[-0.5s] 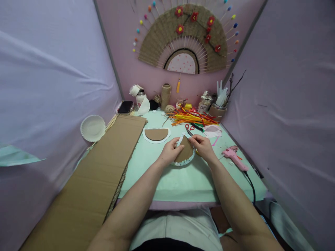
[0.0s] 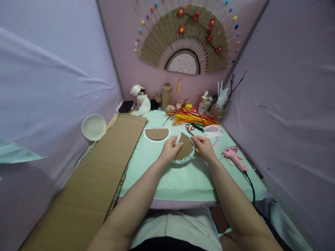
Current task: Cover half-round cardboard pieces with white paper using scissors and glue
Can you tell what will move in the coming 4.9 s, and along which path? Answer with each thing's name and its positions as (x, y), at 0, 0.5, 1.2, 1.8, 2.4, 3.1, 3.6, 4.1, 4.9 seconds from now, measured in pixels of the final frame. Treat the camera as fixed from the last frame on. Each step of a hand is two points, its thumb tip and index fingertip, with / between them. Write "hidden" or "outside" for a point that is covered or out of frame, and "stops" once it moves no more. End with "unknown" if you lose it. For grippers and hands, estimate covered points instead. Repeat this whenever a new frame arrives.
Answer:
half-round cardboard with folded white paper edge: (184, 149) (183, 147) (186, 153) (188, 159) (187, 158) (185, 152) (182, 147) (181, 146) (177, 143)
left hand: (185, 142)/(183, 137) (183, 141)/(181, 137) (187, 148)/(187, 142) (188, 154)/(191, 150) (187, 153)/(190, 148) (185, 147)/(186, 142) (182, 141)/(181, 137) (182, 140)/(180, 136) (177, 137)/(175, 133)
right hand: (191, 136)/(190, 142) (191, 137)/(190, 144) (191, 139)/(190, 143) (190, 141)/(190, 144) (190, 141)/(190, 144) (190, 141)/(191, 147) (189, 140)/(190, 147) (188, 142)/(193, 151) (181, 149)/(187, 154)

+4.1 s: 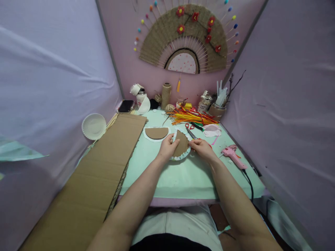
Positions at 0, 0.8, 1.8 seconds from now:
half-round cardboard with folded white paper edge: (181, 144) (177, 142) (174, 140)
left hand: (181, 139)/(179, 135) (177, 136)/(174, 132) (171, 134)/(168, 131)
right hand: (187, 141)/(192, 150) (181, 148)/(187, 153) (181, 147)/(183, 151)

